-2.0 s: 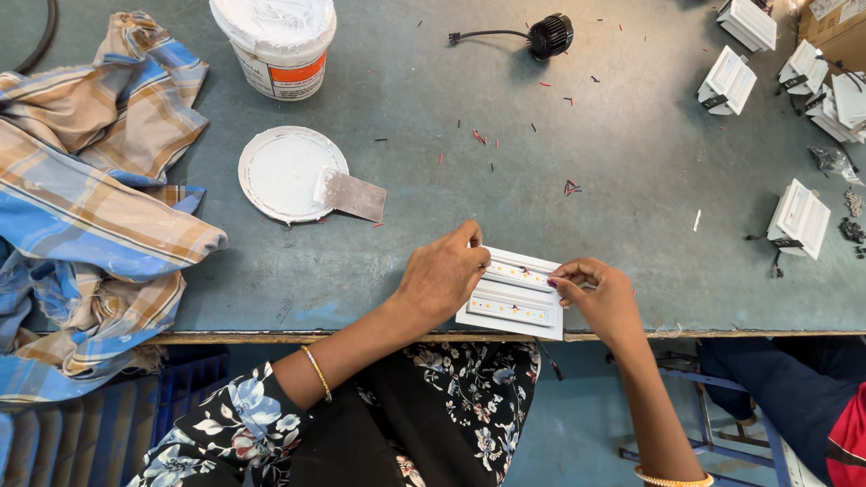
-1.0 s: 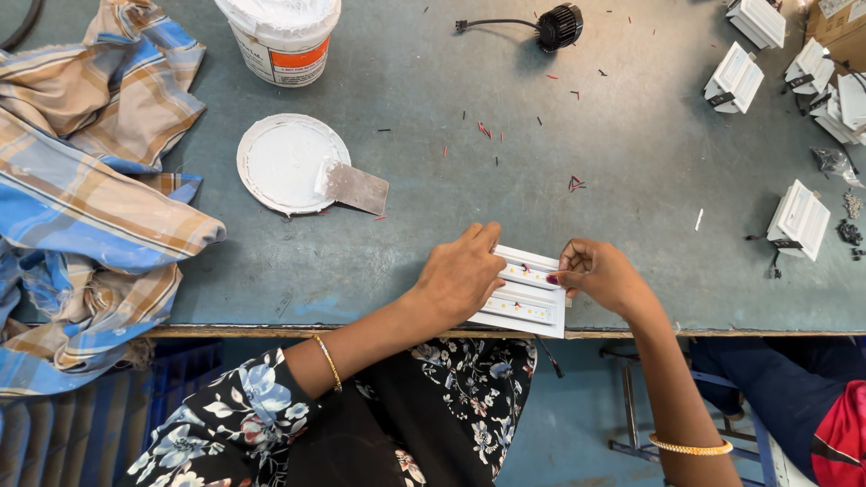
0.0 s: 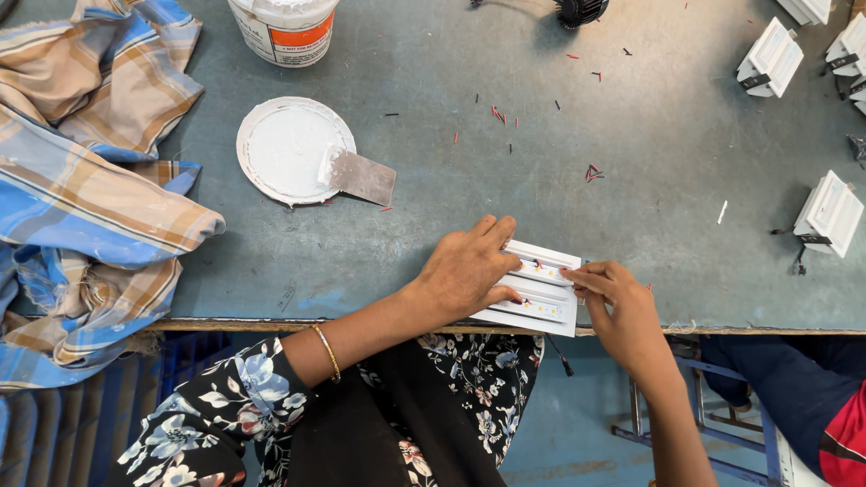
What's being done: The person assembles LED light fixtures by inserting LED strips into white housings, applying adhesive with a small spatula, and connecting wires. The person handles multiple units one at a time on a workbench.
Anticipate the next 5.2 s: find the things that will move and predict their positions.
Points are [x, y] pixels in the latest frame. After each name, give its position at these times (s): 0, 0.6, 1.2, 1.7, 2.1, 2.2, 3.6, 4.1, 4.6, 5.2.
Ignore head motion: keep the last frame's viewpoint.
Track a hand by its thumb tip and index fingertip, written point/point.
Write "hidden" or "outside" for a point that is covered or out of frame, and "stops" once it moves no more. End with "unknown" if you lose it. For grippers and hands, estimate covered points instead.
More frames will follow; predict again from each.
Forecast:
white LED fixture with fitted strips: [532, 287] [527, 291] [525, 291] [526, 292] [527, 298] [527, 300] [526, 295] [527, 308] [521, 316] [541, 345]
left hand: [519, 304]/[513, 271] [515, 306]/[511, 272] [513, 301]/[508, 272] [503, 304]/[502, 273] [506, 306]/[507, 276] [506, 305]/[508, 275] [506, 306]/[507, 270] [502, 314]/[501, 284] [493, 320]/[500, 291] [512, 358]/[528, 343]
right hand: [589, 291]/[565, 271] [591, 296]/[572, 273] [590, 299]/[579, 265] [582, 303]/[571, 272] [565, 292]/[559, 244] [536, 284]/[524, 234] [385, 243]/[352, 238] [185, 330]/[145, 293] [326, 306]/[332, 270] [571, 300]/[539, 310]

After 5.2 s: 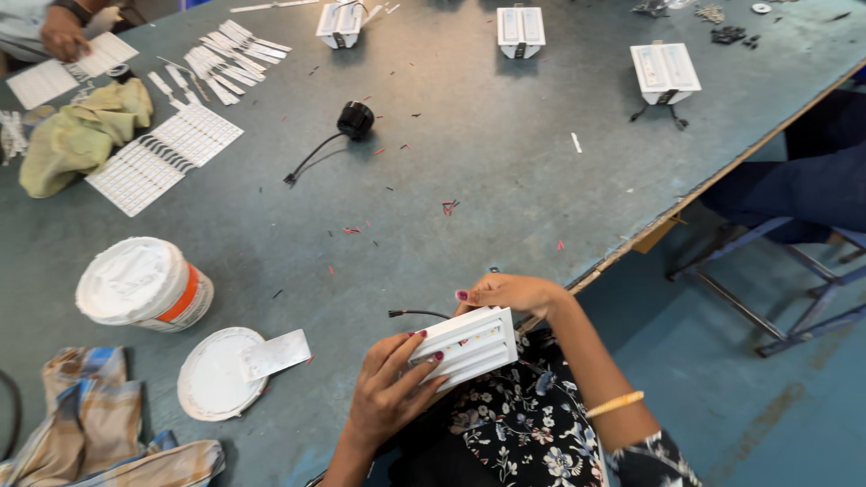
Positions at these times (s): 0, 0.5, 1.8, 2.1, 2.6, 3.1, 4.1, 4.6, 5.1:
white LED fixture with fitted strips: [463, 348] [462, 339] [449, 340] [446, 338] [443, 338] [444, 342] [445, 337] [451, 338] [453, 334]
left hand: [440, 378]/[434, 356] [441, 369]/[434, 343] [431, 363]/[422, 332] [428, 361]/[419, 330] [426, 361]/[417, 331] [423, 364]/[416, 334] [416, 357]/[418, 338] [420, 358]/[421, 339] [423, 353]/[422, 335]
right hand: [459, 294]/[457, 319] [448, 303]/[455, 309] [451, 331]/[427, 311] [449, 330]/[426, 311] [450, 327]/[436, 315] [451, 331]/[433, 316] [454, 305]/[450, 310] stops

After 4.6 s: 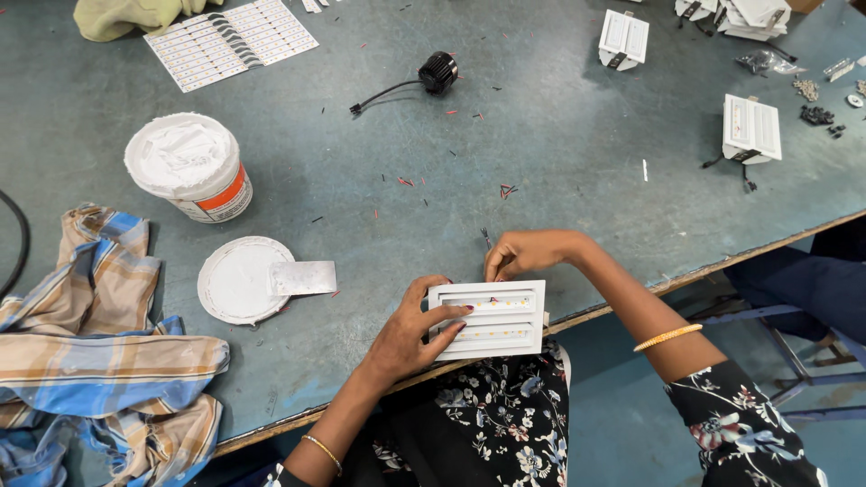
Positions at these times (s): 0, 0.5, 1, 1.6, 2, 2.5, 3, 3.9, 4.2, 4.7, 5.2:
left hand: [459, 329]/[465, 312] [465, 326]/[470, 309] [457, 324]/[464, 308] [454, 320]/[459, 304] [455, 319]/[462, 302] [455, 322]/[462, 304] [449, 303]/[449, 279] [447, 295]/[454, 284] [445, 296]/[452, 286] [455, 298]/[454, 283] [461, 303]/[459, 289]
right hand: [500, 288]/[488, 292] [501, 290]/[493, 293] [502, 289]/[481, 285] [493, 303]/[475, 281] [495, 302]/[476, 280] [493, 305]/[478, 283] [491, 305]/[476, 281] [523, 304]/[501, 280] [521, 305]/[500, 283] [511, 296]/[496, 282] [510, 284]/[496, 281]

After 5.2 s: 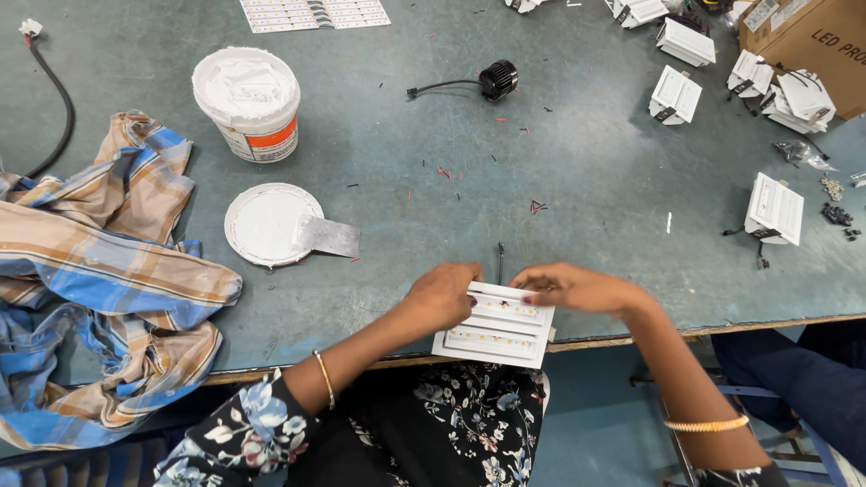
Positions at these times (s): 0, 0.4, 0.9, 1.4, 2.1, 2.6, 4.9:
white LED fixture with fitted strips: [495, 325] [497, 332] [490, 334] [478, 331] [653, 241] [684, 206] [675, 199]
black round LED lamp with cable: [498, 78] [498, 78] [498, 78] [498, 78] [498, 78] [498, 78] [852, 266]
left hand: [470, 302]/[472, 288] [470, 309]/[480, 300] [482, 323]/[485, 312] [483, 322]/[479, 308] [557, 239]/[555, 239] [544, 231]/[544, 228] unknown
right hand: [525, 295]/[510, 289] [505, 289]/[499, 277] [547, 295]/[524, 289] [550, 340]/[533, 320] [700, 264]/[695, 266] [642, 197]/[689, 187] [861, 247]/outside

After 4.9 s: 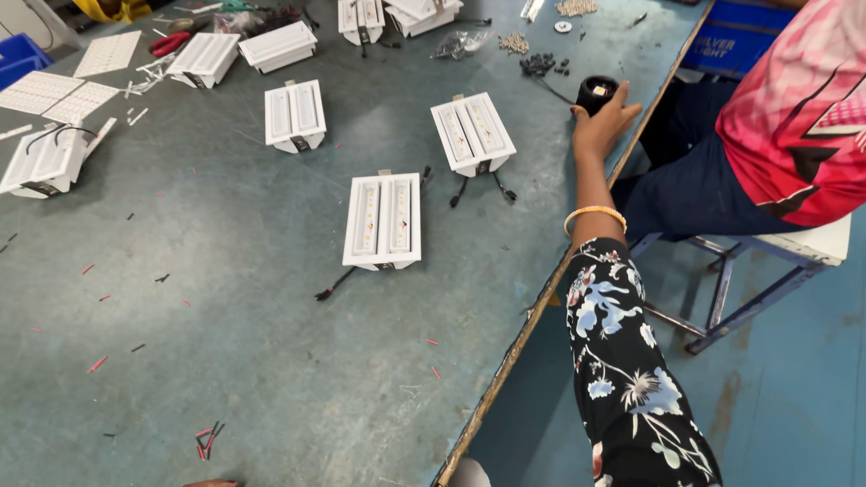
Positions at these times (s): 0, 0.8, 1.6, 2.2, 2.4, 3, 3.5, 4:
white LED fixture with loose wired strips: [46, 161] [46, 161] [46, 161] [53, 160] [55, 159] [62, 158] [155, 364] outside
black round LED lamp with cable: [597, 95] [549, 83] stops
right hand: [570, 93]/[644, 53] [540, 95]/[582, 66] [479, 266]/[523, 230] outside unknown

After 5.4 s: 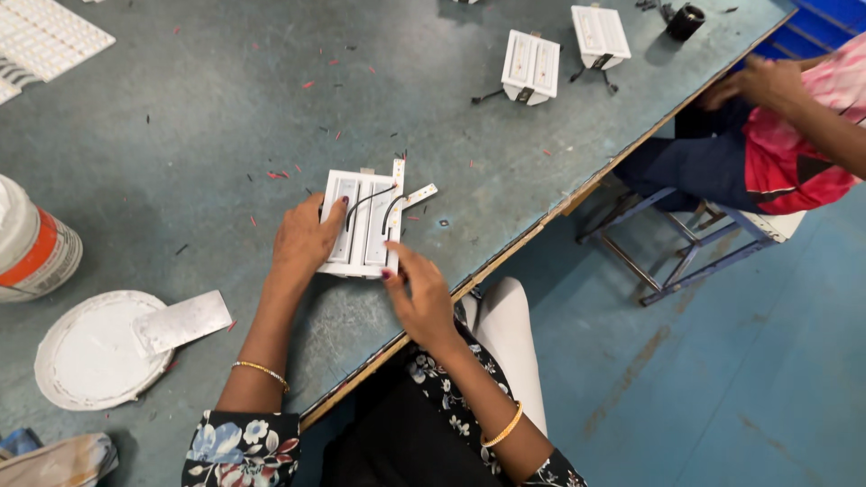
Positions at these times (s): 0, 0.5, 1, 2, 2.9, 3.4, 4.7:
white LED fixture with loose wired strips: [360, 225] [359, 214] [361, 204] [350, 236] [339, 228] [337, 230] [373, 250]
left hand: [343, 200]/[331, 206] [346, 196]/[332, 207] [349, 193]/[336, 206] [368, 222]/[365, 213] [363, 212]/[362, 201] [371, 222]/[355, 222] [380, 276]/[345, 268]
right hand: [389, 272]/[388, 250] [479, 292]/[477, 289] [558, 263]/[555, 265] [438, 237]/[439, 224] [425, 177]/[430, 157] [358, 186]/[349, 178] [428, 251]/[411, 235]

